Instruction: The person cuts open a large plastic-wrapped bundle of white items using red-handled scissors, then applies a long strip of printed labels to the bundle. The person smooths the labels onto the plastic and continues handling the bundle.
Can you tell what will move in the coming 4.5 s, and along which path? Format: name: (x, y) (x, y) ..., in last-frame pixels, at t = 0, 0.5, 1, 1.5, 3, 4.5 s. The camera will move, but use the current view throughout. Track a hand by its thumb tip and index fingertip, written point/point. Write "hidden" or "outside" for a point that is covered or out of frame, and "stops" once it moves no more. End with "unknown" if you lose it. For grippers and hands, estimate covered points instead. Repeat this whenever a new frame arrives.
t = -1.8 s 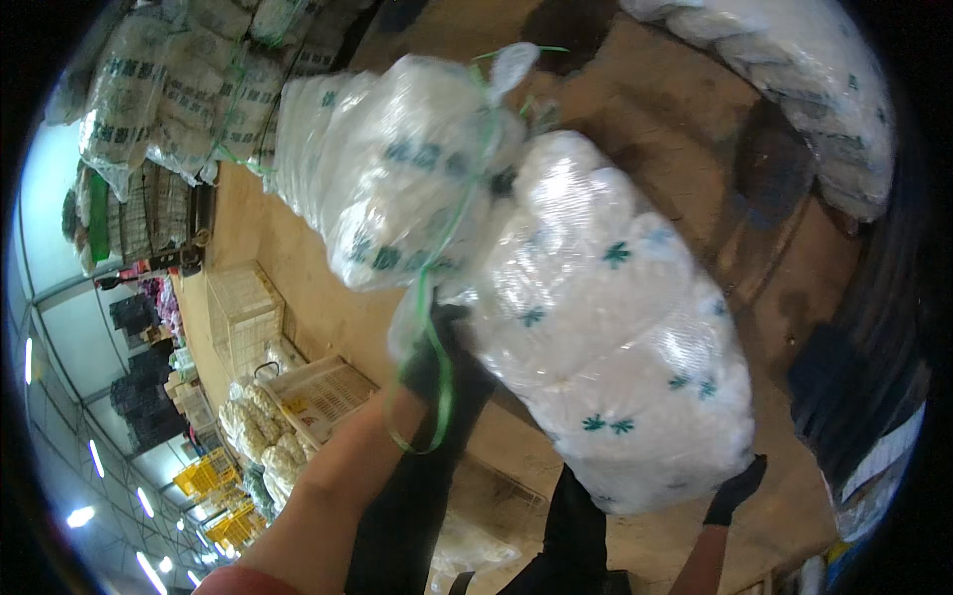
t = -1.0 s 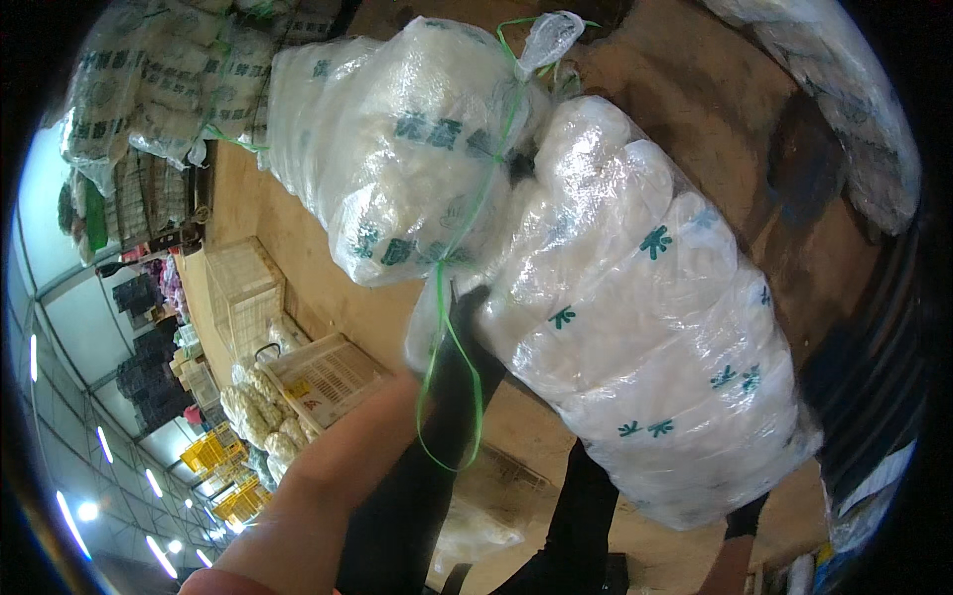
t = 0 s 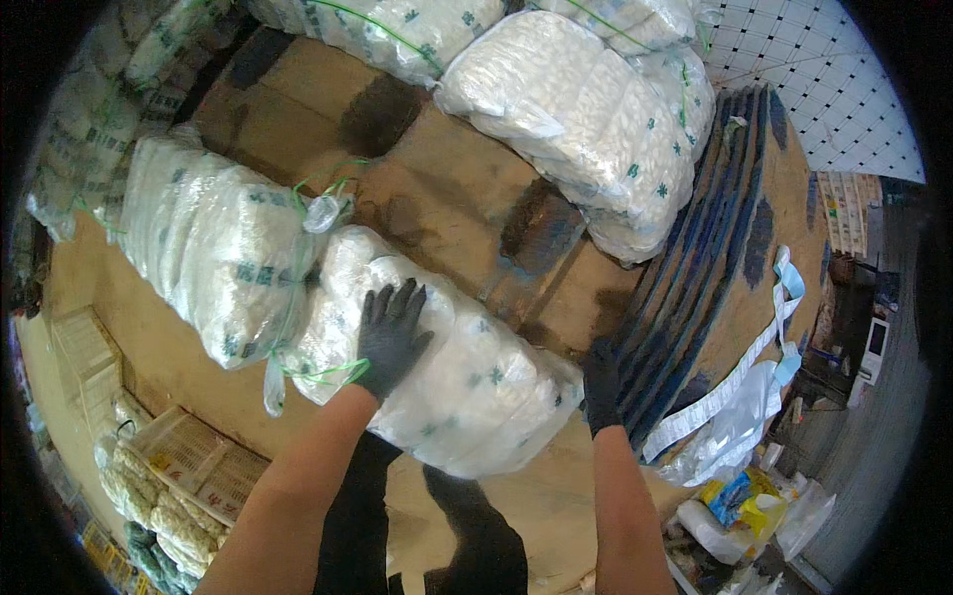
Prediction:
plastic-wrapped bundle of white items: (439, 357) (406, 356) stops
plastic-wrapped bundle of white items: (581, 126) (581, 126) (603, 160) (547, 192) (538, 188) (538, 188)
left hand: (426, 335)/(421, 290) (393, 342)/(379, 298) (407, 345)/(390, 302) unknown
right hand: (592, 357)/(594, 346) (624, 270)/(629, 262) (636, 260)/(633, 254) (532, 385)/(542, 371) (666, 420)/(664, 419) (702, 207)/(694, 197)

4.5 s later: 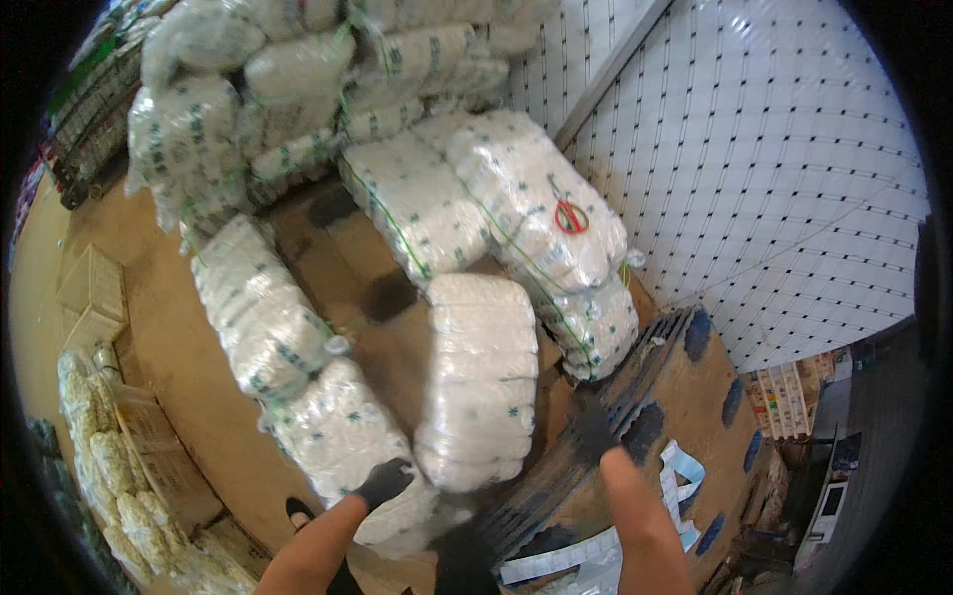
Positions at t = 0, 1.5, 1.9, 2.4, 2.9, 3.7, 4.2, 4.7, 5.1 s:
red-handled scissors: (567, 211) (543, 404) (526, 433) (510, 415) (509, 414) (518, 427) (514, 388) (510, 376) (505, 374)
left hand: (413, 476)/(407, 465) (495, 405)/(488, 416) (481, 449)/(479, 450) (480, 452)/(477, 453) (484, 413)/(496, 398) (494, 406)/(492, 399) (495, 411)/(494, 407) (486, 408)/(482, 400) (486, 375)/(488, 365)
right hand: (576, 406)/(578, 400) (543, 414)/(536, 410) (524, 444)/(529, 432) (508, 426)/(515, 412) (499, 421)/(495, 422) (515, 434)/(505, 441) (507, 396)/(506, 396) (509, 375)/(501, 382) (500, 375)/(494, 382)

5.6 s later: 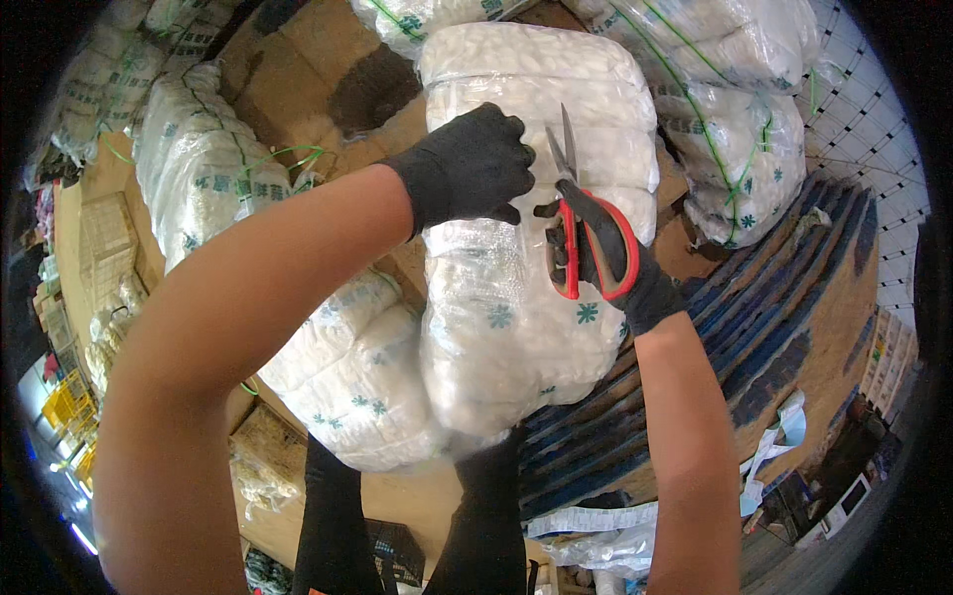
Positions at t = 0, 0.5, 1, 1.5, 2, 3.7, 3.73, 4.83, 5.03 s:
plastic-wrapped bundle of white items: (533, 231) (526, 226) (526, 225) (531, 217) (548, 209) (542, 200) (543, 201) (541, 216) (540, 222)
red-handled scissors: (578, 208) (572, 160) (567, 121) (585, 99) (610, 69) (572, 50) (572, 51) (663, 305) (619, 280)
left hand: (510, 218)/(502, 180) (505, 145)/(505, 120) (499, 75)/(504, 60) (506, 61)/(508, 51) (521, 62)/(526, 48) (512, 69)/(519, 52) (511, 69)/(519, 52) (507, 310)/(507, 309) (505, 312)/(510, 312)
right hand: (574, 188)/(550, 211) (577, 135)/(554, 164) (564, 81)/(542, 121) (577, 91)/(551, 73) (608, 75)/(629, 63) (567, 47)/(584, 43) (568, 47)/(585, 42) (682, 316)/(679, 283) (637, 274)/(620, 254)

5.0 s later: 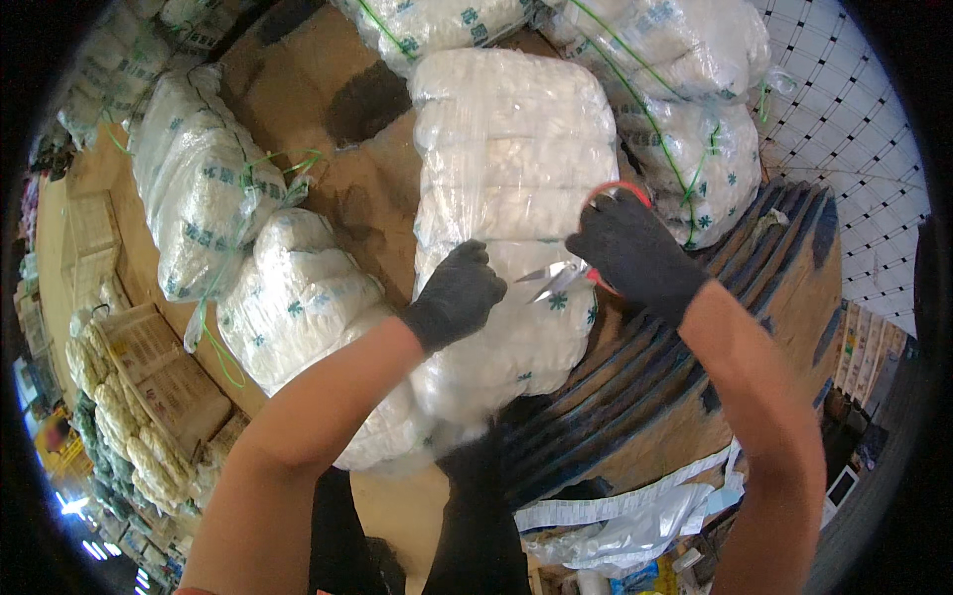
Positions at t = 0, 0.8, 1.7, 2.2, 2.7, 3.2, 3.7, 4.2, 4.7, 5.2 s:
plastic-wrapped bundle of white items: (511, 220) (513, 224) (516, 223) (515, 236) (504, 239) stops
red-handled scissors: (581, 265) (566, 306) (549, 325) (547, 346) (570, 367) (544, 374) (548, 405) (540, 400) (548, 416) (534, 396)
left hand: (481, 300)/(485, 301) (495, 355)/(495, 353) (497, 400)/(494, 397) (497, 426)/(490, 425) (493, 424)/(488, 425) (490, 426)/(486, 426) (488, 421)/(481, 421) (490, 427)/(485, 423) (495, 433)/(485, 426) (485, 429)/(481, 426)
right hand: (596, 259)/(581, 242) (577, 304)/(567, 300) (560, 352)/(560, 351) (559, 376)/(554, 374) (566, 390)/(562, 381) (541, 404)/(542, 399) (542, 411)/(540, 408) (525, 416)/(527, 415) (547, 423)/(549, 418) (521, 417)/(522, 415)

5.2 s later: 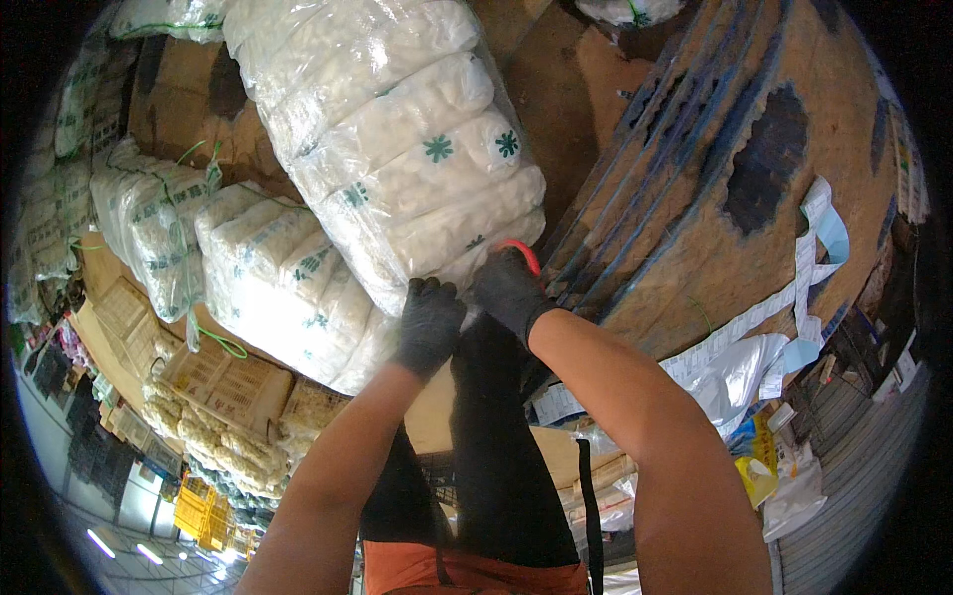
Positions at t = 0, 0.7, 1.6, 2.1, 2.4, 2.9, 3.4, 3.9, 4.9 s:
plastic-wrapped bundle of white items: (290, 283) (290, 283) (290, 283) (290, 283) (295, 286) (276, 306) (275, 305) (269, 313) (286, 304)
red-handled scissors: (514, 260) (539, 324) (361, 337) (258, 316) (251, 315) (322, 383) (258, 320) (251, 317) (243, 307)
left hand: (459, 315)/(457, 312) (374, 359)/(384, 324) (330, 381)/(325, 361) (320, 373)/(318, 355) (297, 327)/(291, 308) (294, 367)/(294, 367) (297, 373)/(297, 372) (248, 332)/(246, 333) (229, 304)/(228, 300)
right hand: (504, 289)/(507, 287) (543, 334)/(544, 320) (366, 344)/(360, 328) (257, 323)/(255, 311) (246, 323)/(253, 306) (312, 386)/(324, 375) (253, 325)/(266, 327) (244, 314)/(256, 322) (235, 306)/(247, 305)

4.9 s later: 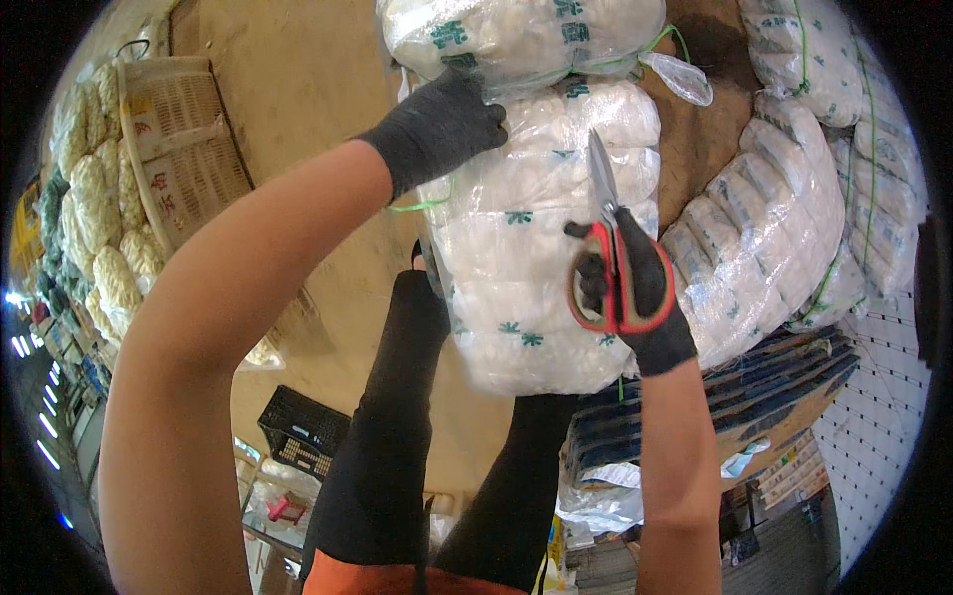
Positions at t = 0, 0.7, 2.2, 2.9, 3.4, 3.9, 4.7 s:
plastic-wrapped bundle of white items: (539, 238) (545, 252) (544, 294) (536, 312) (537, 334) (534, 332) (536, 277)
red-handled scissors: (612, 241) (639, 354) (606, 357) (604, 375) (584, 377) (567, 388) (575, 443)
left hand: (482, 143)/(481, 135) (515, 364)/(514, 363) (527, 399)/(524, 399) (524, 401)/(520, 400) (519, 407)/(519, 406) (510, 405)/(510, 404) (391, 407)/(387, 383)
right hand: (614, 230)/(582, 224) (658, 364)/(650, 335) (599, 383)/(601, 378) (588, 392)/(590, 388) (565, 392)/(568, 389) (557, 398)/(558, 393) (576, 450)/(585, 439)

